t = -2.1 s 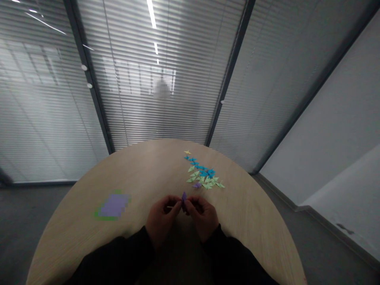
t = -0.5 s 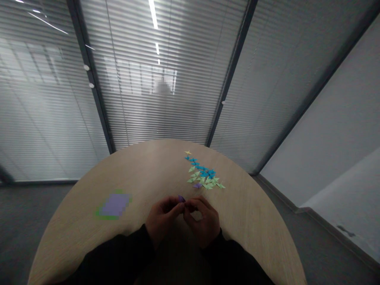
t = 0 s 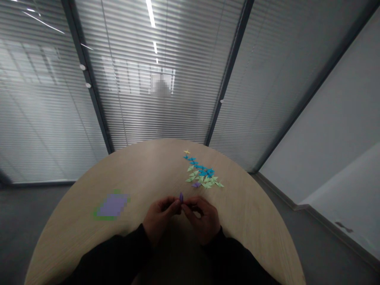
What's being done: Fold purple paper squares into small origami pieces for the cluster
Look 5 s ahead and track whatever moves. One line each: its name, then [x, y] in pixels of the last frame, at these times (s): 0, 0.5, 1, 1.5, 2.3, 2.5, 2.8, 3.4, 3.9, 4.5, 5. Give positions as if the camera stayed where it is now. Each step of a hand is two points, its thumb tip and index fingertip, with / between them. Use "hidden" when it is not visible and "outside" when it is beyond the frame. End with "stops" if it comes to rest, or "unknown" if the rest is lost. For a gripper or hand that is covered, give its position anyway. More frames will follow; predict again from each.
right hand: [185, 205]/[183, 207] [185, 204]/[184, 207] [185, 203]/[184, 205] [185, 200]/[186, 199] [180, 205]/[184, 203] [179, 205]/[183, 204] [178, 205]/[180, 207] [178, 206]/[178, 210] [187, 202]/[185, 197] [187, 202]/[182, 201] [183, 205]/[179, 204]

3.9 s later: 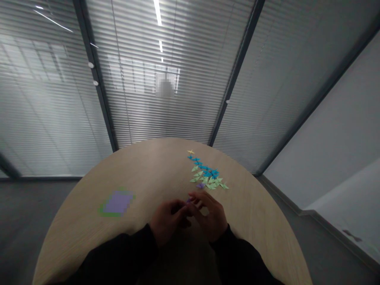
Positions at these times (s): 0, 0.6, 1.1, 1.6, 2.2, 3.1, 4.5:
left hand: [191, 204]/[190, 211] [190, 204]/[187, 206] [188, 203]/[186, 201] [188, 202]/[186, 203] [186, 204]/[186, 204] [185, 201]/[185, 199] [188, 205]/[187, 203]
right hand: [191, 203]/[189, 197] [192, 202]/[187, 201] [188, 205]/[183, 204] [190, 202]/[189, 199] [188, 203]/[188, 202] [187, 203]/[189, 197] [188, 204]/[190, 204]

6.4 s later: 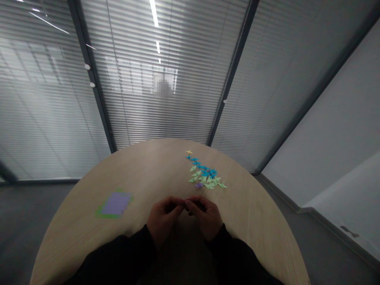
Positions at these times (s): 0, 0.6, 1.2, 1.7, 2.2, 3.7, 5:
right hand: [186, 201]/[186, 202] [186, 201]/[188, 201] [188, 202]/[188, 200] [190, 200]/[190, 199] [185, 207]/[181, 211] [188, 202]/[187, 205] [190, 199]/[190, 202]

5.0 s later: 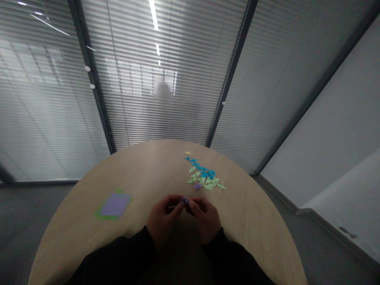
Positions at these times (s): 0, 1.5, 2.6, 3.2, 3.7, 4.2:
left hand: [184, 203]/[184, 200] [183, 202]/[180, 197] [182, 201]/[181, 200] [181, 203]/[181, 201] [179, 205]/[180, 210] [180, 204]/[181, 208]

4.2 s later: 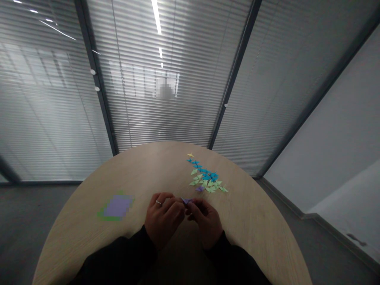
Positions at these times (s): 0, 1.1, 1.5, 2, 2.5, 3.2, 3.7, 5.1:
small folded purple origami piece: [185, 203] [183, 206] [183, 209] [185, 211] [188, 208] [186, 207] stops
left hand: [183, 207]/[183, 211] [185, 207]/[185, 211] [185, 212]/[186, 216] [186, 214]/[188, 219] [187, 209]/[186, 212] stops
right hand: [189, 202]/[189, 204] [186, 206]/[185, 207] [187, 210]/[187, 209] [189, 212]/[188, 209] [193, 212]/[190, 213] [189, 209]/[190, 211] [187, 209]/[187, 207] [192, 207]/[189, 205]

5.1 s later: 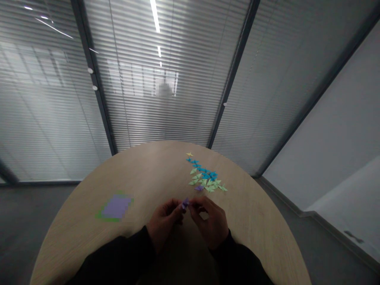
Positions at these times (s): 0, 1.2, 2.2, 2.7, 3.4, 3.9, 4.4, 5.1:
small folded purple origami piece: [185, 204] [186, 210] [188, 212] [186, 208] stops
left hand: [186, 206]/[184, 210] [187, 211]/[186, 218] [187, 214]/[187, 219] [186, 210]/[186, 214] stops
right hand: [191, 206]/[188, 205] [190, 209]/[190, 211] [194, 211]/[193, 215] [193, 210]/[190, 210] stops

